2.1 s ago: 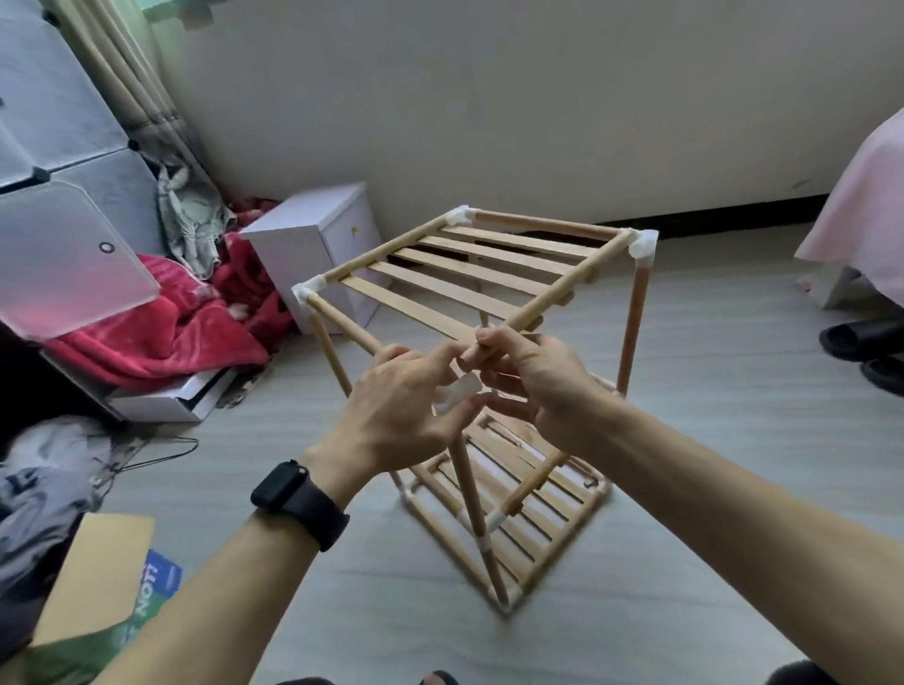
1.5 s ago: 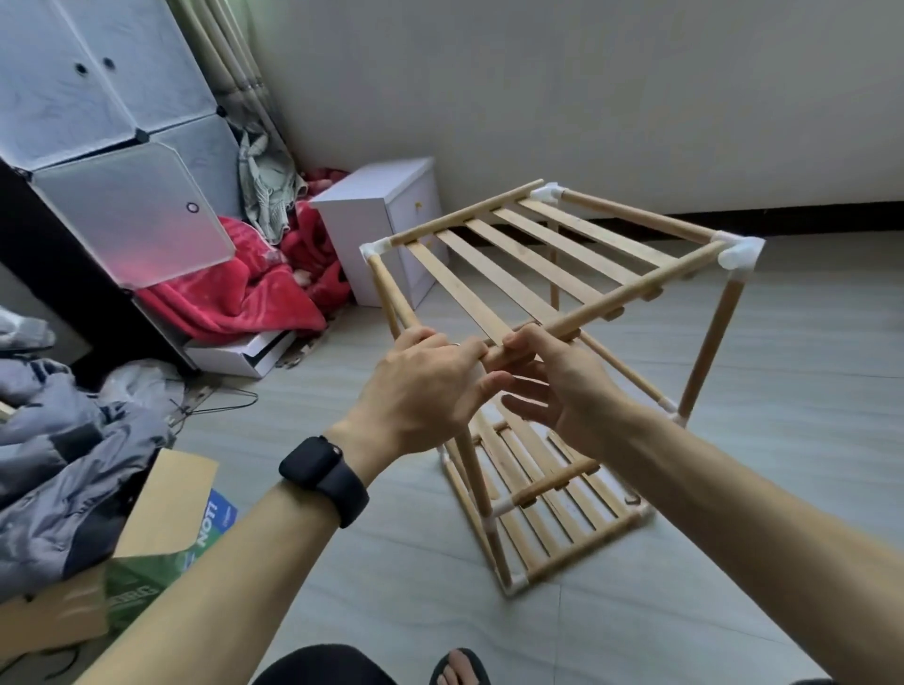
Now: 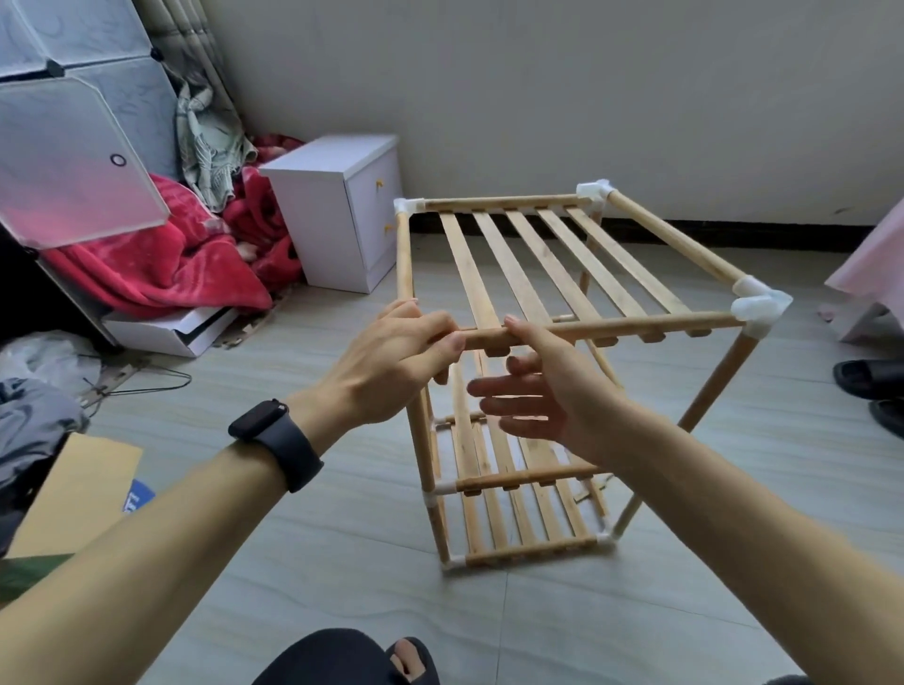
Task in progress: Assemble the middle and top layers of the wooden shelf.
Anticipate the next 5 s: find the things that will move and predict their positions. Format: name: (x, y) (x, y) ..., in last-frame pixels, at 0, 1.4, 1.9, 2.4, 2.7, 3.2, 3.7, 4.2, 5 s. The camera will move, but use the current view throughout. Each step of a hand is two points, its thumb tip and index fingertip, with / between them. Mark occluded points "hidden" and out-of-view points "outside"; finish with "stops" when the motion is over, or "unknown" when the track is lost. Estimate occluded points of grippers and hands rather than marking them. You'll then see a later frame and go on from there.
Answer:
wooden slatted shelf rack: (544, 367) (538, 364) (546, 364) (559, 373) (565, 376) (563, 376) (524, 381) (531, 375) (525, 359)
left hand: (458, 335)/(452, 365) (423, 316)/(435, 285) (422, 318)/(438, 285) (450, 315)/(446, 295) (451, 276)/(454, 296) (460, 278)/(466, 299) (400, 243)/(385, 249) (662, 393)/(662, 346) (639, 365)/(620, 338)
right hand: (501, 324)/(489, 374) (437, 352)/(457, 354) (437, 349)/(459, 353) (440, 344)/(464, 350) (446, 342)/(479, 360) (456, 356)/(473, 356) (655, 322)/(669, 334) (667, 348)/(659, 362) (655, 331)/(644, 342)

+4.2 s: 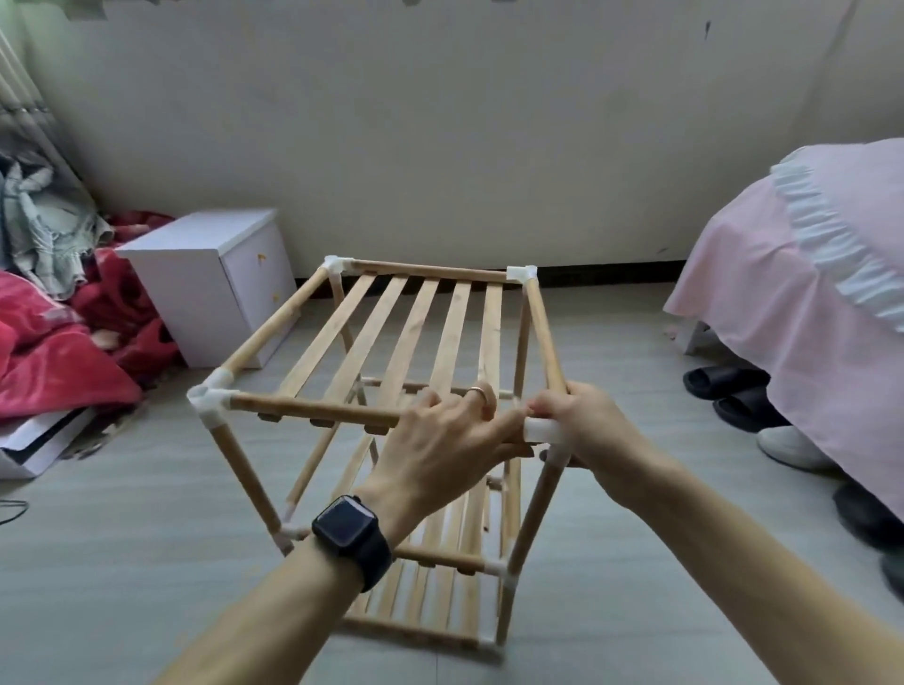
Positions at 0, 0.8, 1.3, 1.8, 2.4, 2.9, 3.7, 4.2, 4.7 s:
wooden slatted shelf rack: (410, 445) (401, 430) (386, 439) (381, 444) (363, 453) (365, 469) (355, 471) (358, 482) (351, 483)
left hand: (524, 443)/(519, 398) (497, 423)/(484, 397) (229, 374)/(238, 371) (232, 345)/(217, 339) (383, 432)/(414, 411) (515, 333)/(468, 349) (495, 347)/(459, 348) (494, 341)/(463, 340) (331, 492)/(288, 410)
right hand: (525, 399)/(522, 411) (513, 385)/(507, 396) (512, 379)/(501, 391) (479, 372)/(474, 388) (530, 347)/(525, 373) (519, 353)/(480, 379) (514, 369)/(498, 410) (527, 358)/(499, 408) (369, 493)/(385, 384)

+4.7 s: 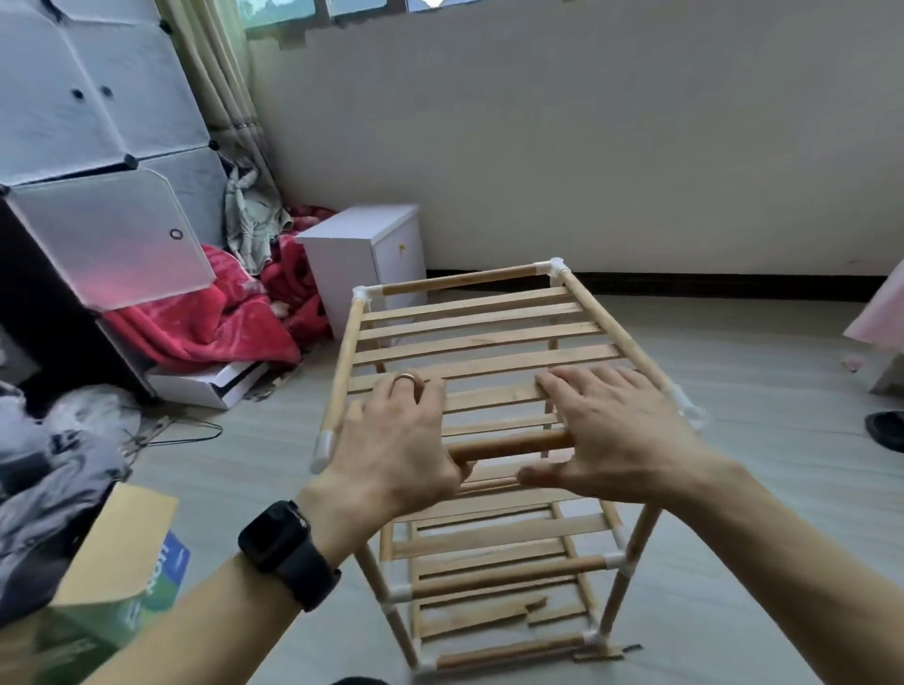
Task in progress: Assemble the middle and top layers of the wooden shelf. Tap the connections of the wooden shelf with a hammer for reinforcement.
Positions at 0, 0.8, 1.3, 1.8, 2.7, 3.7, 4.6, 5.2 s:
wooden slatted shelf rack: (494, 452) (491, 443) (501, 443) (520, 438) (520, 423) (540, 436) (552, 432) (556, 437)
left hand: (478, 456)/(445, 380) (414, 416)/(398, 381) (403, 411)/(388, 386) (463, 400)/(434, 388) (379, 343)/(371, 338) (519, 347)/(508, 354) (509, 391)/(463, 362) (522, 389)/(465, 370)
right hand: (515, 463)/(530, 369) (577, 393)/(582, 371) (519, 420)/(513, 372) (506, 381)/(497, 365) (602, 384)/(592, 380) (612, 437)/(601, 361) (660, 393)/(659, 378) (643, 389)/(650, 380)

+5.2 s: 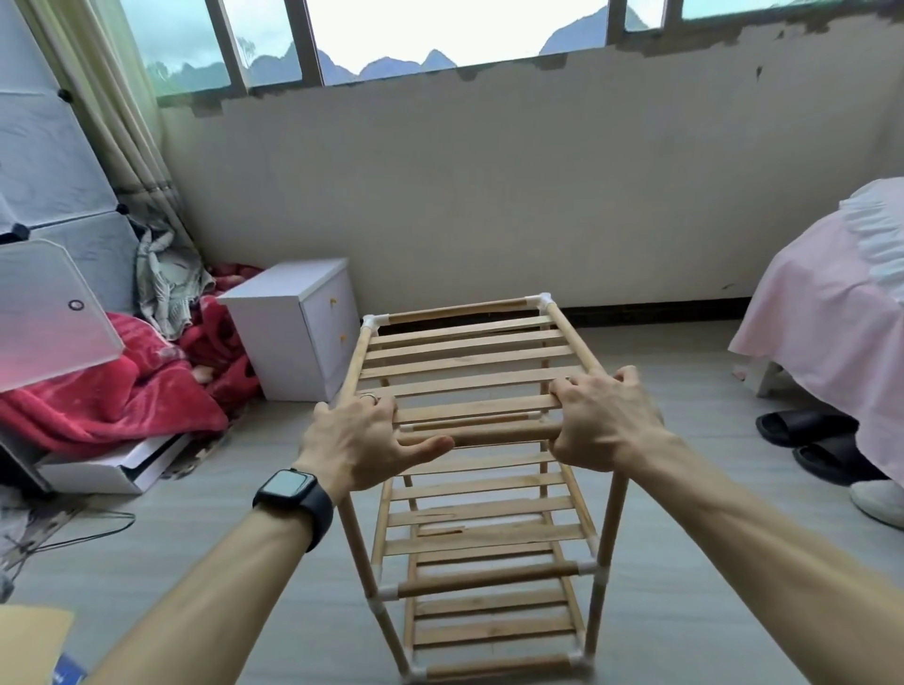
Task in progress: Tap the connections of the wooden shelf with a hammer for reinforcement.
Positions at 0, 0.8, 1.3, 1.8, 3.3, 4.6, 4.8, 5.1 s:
wooden slatted shelf rack: (480, 480) (445, 490) (443, 490) (440, 481) (394, 496) (492, 446) stops
left hand: (442, 439)/(390, 425) (363, 428)/(295, 407) (317, 396)/(303, 427) (313, 437)/(323, 447) (458, 422)/(406, 420) (447, 403)/(474, 371) (477, 410)/(480, 364) (430, 401)/(420, 385)
right hand: (553, 424)/(559, 415) (419, 414)/(423, 415) (559, 380)/(575, 392) (546, 413)/(542, 416) (442, 439)/(441, 469) (574, 391)/(575, 382) (583, 390)/(580, 372) (582, 391)/(578, 375)

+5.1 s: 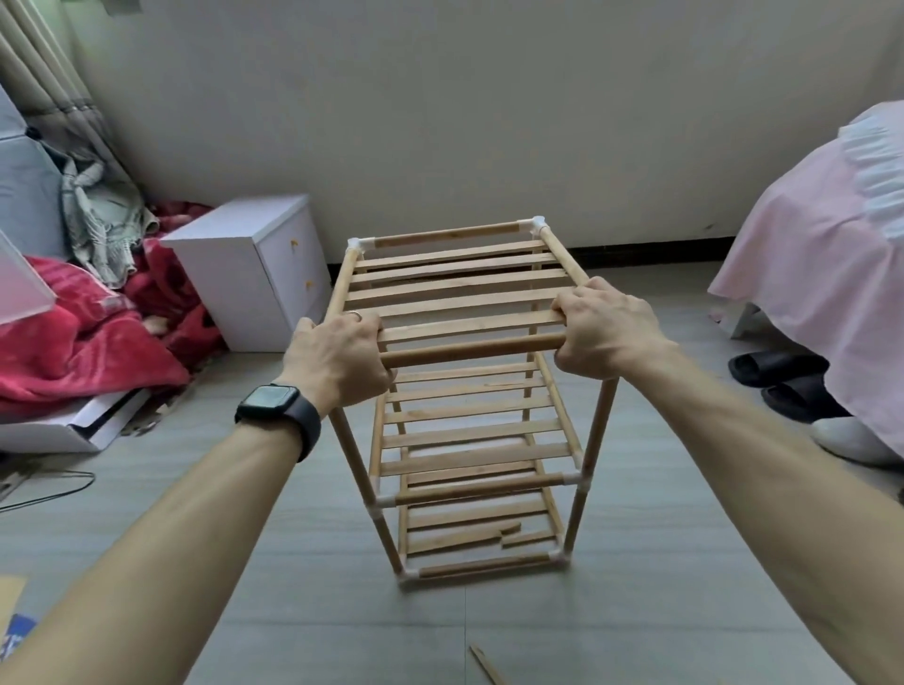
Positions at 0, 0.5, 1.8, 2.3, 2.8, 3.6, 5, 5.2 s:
wooden slatted shelf rack: (466, 395) (468, 397) (473, 400) (471, 401) (449, 382) (449, 382) (463, 398) (461, 396)
small wooden mallet: hidden hidden hidden hidden outside (723, 597) (657, 296) (651, 302)
left hand: (390, 352)/(379, 335) (389, 365)/(378, 342) (392, 349)/(387, 331) (380, 332)/(379, 324) (611, 536)/(655, 493) (646, 565)/(631, 577) (508, 375)/(508, 349) (509, 369)/(508, 345)
right hand: (558, 338)/(555, 321) (553, 350)/(554, 326) (570, 341)/(565, 317) (571, 329)/(569, 292) (762, 611)/(785, 601) (714, 619)/(720, 627) (670, 299)/(651, 286) (664, 308)/(656, 319)

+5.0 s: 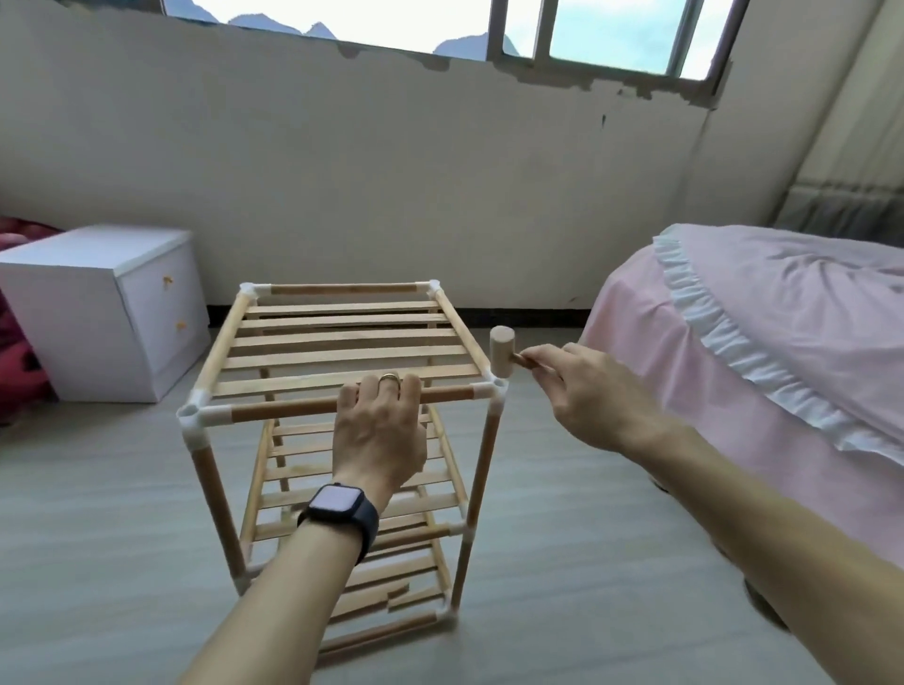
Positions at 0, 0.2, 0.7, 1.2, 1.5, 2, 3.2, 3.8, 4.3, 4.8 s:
wooden slatted shelf rack: (353, 452) (351, 450) (350, 449) (351, 450) (354, 452) (357, 457) (386, 443) (345, 464) (304, 483) (232, 489)
small wooden mallet: (520, 359) (516, 364) (510, 370) (529, 316) (509, 365) (457, 364) (157, 314) (295, 329) (475, 343) (473, 360)
left hand: (397, 427)/(399, 402) (398, 421)/(398, 398) (397, 418)/(398, 391) (397, 417)/(398, 394) (398, 420)/(399, 397) (378, 430)/(380, 370) (211, 453)/(211, 459) (132, 455)/(133, 451) (436, 430)/(405, 402) (289, 444)/(307, 383)
right hand: (533, 361)/(519, 349) (529, 368)/(524, 377) (513, 370)/(526, 390) (529, 312)/(533, 335) (508, 360)/(522, 379) (467, 378)/(454, 367) (163, 339)/(184, 356) (304, 323)/(298, 333) (483, 311)/(474, 330) (486, 314)/(468, 345)

